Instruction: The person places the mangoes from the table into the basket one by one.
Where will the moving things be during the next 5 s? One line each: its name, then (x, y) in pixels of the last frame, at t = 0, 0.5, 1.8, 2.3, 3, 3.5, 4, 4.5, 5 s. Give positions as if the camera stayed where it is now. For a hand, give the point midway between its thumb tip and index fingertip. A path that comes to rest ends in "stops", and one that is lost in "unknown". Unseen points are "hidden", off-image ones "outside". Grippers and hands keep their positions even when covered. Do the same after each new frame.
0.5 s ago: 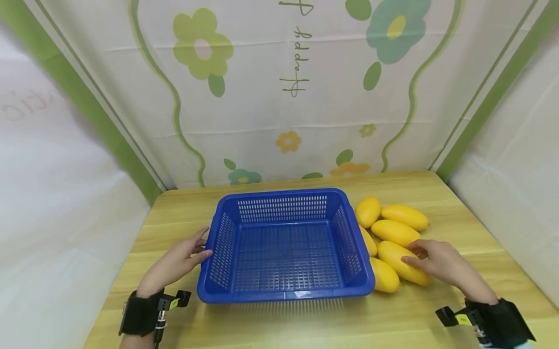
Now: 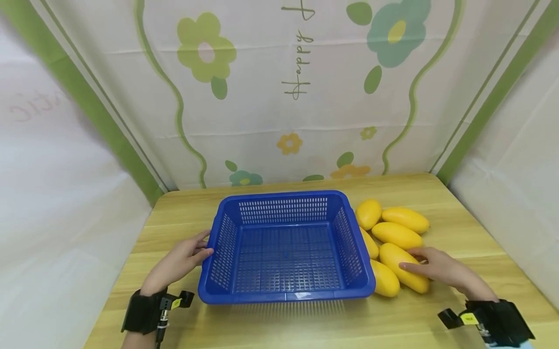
yellow mango: (404, 268) (405, 269) (405, 259) (399, 256) (392, 252) (387, 250) (379, 249) (374, 246) (365, 244)
right hand: (406, 261) (408, 262) (411, 251) (405, 249) (394, 245) (387, 242) (379, 240) (373, 239) (364, 237)

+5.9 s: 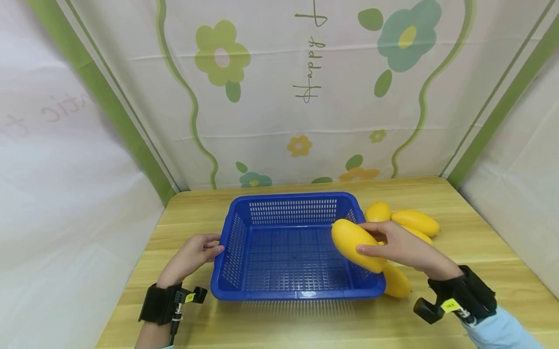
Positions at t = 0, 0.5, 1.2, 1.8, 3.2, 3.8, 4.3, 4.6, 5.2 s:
yellow mango: (358, 246) (348, 249) (339, 256) (337, 259) (332, 273) stops
right hand: (355, 243) (345, 245) (334, 254) (330, 259) (325, 277) (329, 268) (337, 260) (346, 255) (359, 255)

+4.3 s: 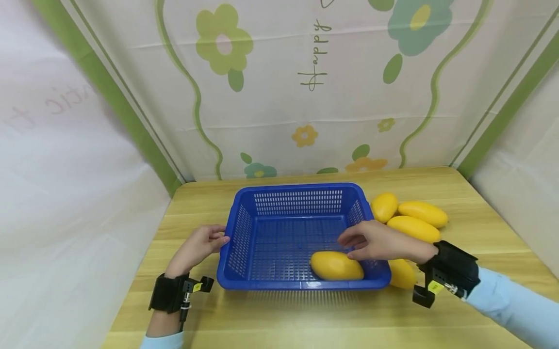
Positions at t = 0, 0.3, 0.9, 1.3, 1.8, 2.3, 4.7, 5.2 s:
right hand: (343, 253) (353, 247) (366, 247) (369, 246) (380, 245) (388, 248) (376, 266) (387, 259)

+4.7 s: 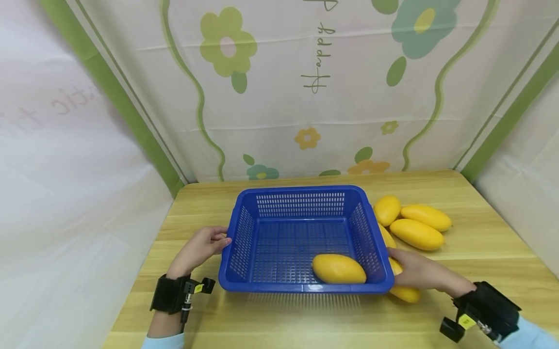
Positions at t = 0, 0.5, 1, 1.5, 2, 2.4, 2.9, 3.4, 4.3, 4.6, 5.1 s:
yellow mango: (402, 281) (407, 270) (412, 264) (414, 258) (417, 254) (416, 250) (414, 247) (407, 243) (393, 235) (384, 234) (374, 233)
right hand: (379, 270) (389, 262) (396, 254) (399, 247) (405, 243) (403, 241) (400, 237) (394, 232) (380, 226) (375, 223) (361, 223)

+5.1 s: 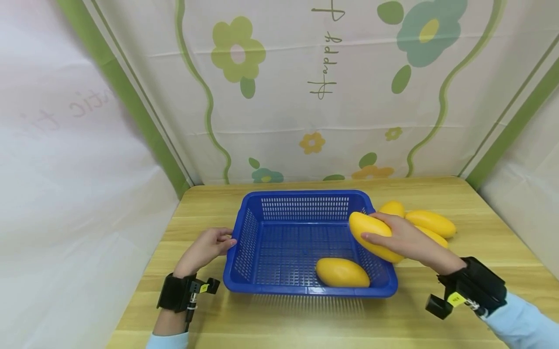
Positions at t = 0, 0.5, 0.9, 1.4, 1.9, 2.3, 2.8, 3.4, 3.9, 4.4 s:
yellow mango: (376, 238) (365, 237) (358, 238) (350, 243) (346, 246) (344, 245) stops
right hand: (365, 227) (353, 229) (345, 231) (337, 239) (334, 242) (333, 242) (331, 241) (329, 243) (334, 238) (353, 225)

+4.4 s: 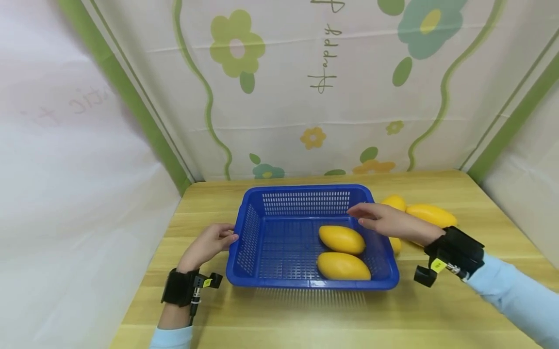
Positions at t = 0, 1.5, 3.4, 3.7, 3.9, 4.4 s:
yellow mango: (395, 245) (395, 245) hidden (389, 234) (391, 234) (397, 241)
right hand: (354, 219) (385, 211) unknown

